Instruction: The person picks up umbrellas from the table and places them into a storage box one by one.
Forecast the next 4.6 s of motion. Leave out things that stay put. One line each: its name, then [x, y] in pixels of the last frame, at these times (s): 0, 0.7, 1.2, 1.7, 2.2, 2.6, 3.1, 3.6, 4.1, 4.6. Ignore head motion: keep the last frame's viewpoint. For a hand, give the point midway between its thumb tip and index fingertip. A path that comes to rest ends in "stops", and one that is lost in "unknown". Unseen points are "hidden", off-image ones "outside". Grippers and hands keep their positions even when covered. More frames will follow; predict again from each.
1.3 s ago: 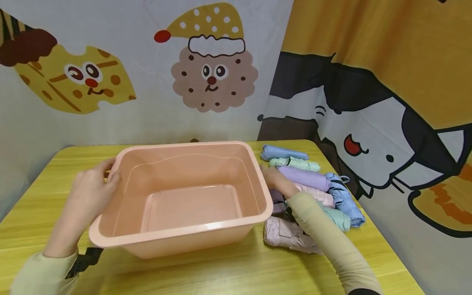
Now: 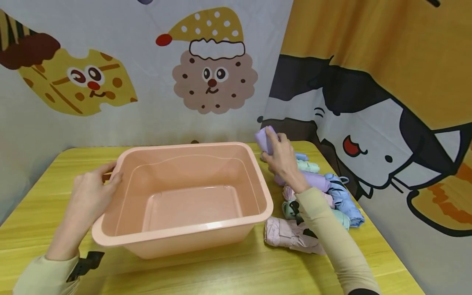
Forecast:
lavender folded umbrella: [274, 155] [259, 124] [216, 119] [185, 139] [168, 156] [160, 166] [158, 181] [156, 188] [160, 195] [164, 204]
right hand: [267, 140] [248, 114] [197, 118] [163, 144] [146, 169] [144, 184] [141, 197] [144, 205] [153, 207] [155, 210]

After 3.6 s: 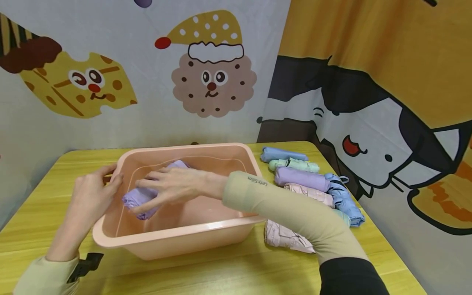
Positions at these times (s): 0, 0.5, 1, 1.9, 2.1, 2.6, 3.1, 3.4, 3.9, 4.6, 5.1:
lavender folded umbrella: [156, 188] [159, 195] [163, 205] [177, 210] stops
blue folded umbrella in sleeve: [284, 156] [284, 156] [284, 156] [284, 156] [284, 156] [284, 156] [284, 156] [284, 156] [284, 156] [279, 151] [272, 147]
right hand: [143, 205] [152, 207] [155, 210] [164, 170] [182, 156] [236, 140] [260, 142] [263, 145] [262, 150] [263, 154] [261, 149]

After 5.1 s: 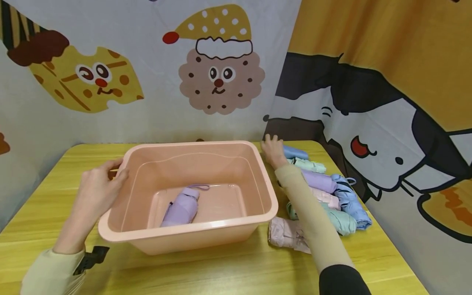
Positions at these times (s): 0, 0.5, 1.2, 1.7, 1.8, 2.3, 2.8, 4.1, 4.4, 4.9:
blue folded umbrella in sleeve: [288, 152] [287, 149] [289, 143] [289, 141] [288, 140] [283, 129] [268, 124] [185, 165] [181, 174] [175, 191]
right hand: [267, 148] [269, 142] [279, 140] [280, 138] [280, 136] [275, 126] [256, 122] [176, 171] [168, 182] [162, 195]

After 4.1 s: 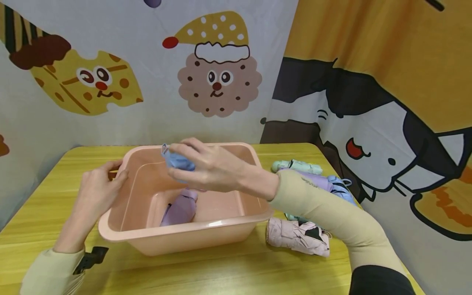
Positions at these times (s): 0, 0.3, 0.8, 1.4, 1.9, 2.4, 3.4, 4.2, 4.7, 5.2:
blue folded umbrella in sleeve: [186, 162] [181, 172] [174, 189] [179, 197] [181, 198] [182, 202] [209, 197] stops
right hand: [176, 170] [167, 182] [162, 194] [173, 203] [177, 212] [179, 208] [269, 149] [301, 164] stops

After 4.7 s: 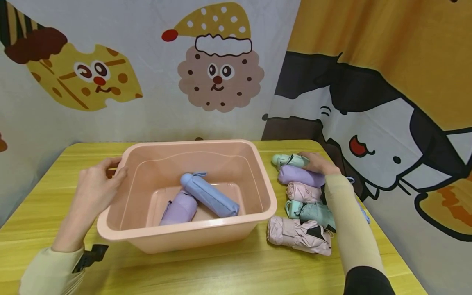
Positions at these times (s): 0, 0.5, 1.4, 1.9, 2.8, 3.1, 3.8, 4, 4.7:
mint green folded umbrella: [296, 161] [295, 161] [289, 149] [282, 142] [268, 129] [259, 127] [231, 127] [222, 130] [189, 151]
right hand: [301, 161] [300, 160] [291, 150] [286, 143] [275, 128] [269, 125] [242, 125] [235, 126] [198, 146]

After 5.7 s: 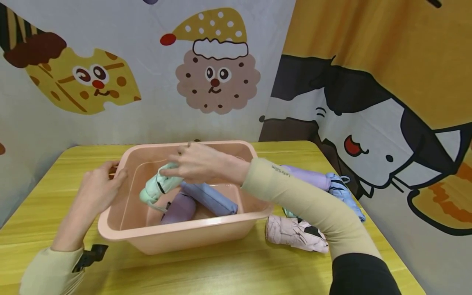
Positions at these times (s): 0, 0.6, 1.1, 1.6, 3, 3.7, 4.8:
mint green folded umbrella: [164, 181] [169, 192] [174, 199] [187, 200] stops
purple folded umbrella in sleeve: [308, 177] [308, 177] [308, 177] [308, 177] [308, 177] [303, 176] [293, 165]
right hand: [172, 177] [175, 185] [180, 191] [181, 180] [274, 155] [278, 173] [277, 155]

